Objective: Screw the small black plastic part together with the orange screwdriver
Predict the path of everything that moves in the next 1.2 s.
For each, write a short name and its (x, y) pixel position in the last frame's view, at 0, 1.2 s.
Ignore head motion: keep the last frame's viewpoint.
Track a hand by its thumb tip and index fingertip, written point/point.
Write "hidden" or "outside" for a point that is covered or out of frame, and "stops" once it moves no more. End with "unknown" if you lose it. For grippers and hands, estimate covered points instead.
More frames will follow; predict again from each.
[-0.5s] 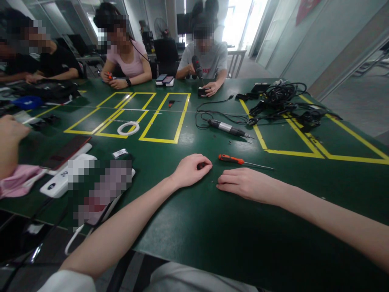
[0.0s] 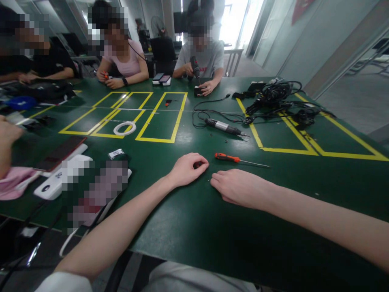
right hand: (219, 190)/(217, 189) (285, 186)/(291, 184)

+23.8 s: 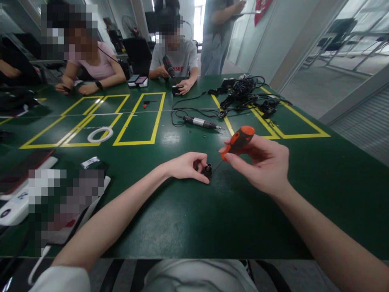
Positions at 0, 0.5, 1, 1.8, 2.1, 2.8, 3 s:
left hand: (212, 186)/(202, 171) (209, 183)/(205, 171) (207, 182)/(207, 169) stops
right hand: (223, 155)/(222, 151) (222, 153)/(221, 153) (222, 155)/(220, 153) (222, 156)/(220, 149) (223, 154)/(222, 146) (223, 155)/(219, 152) (223, 155)/(214, 153)

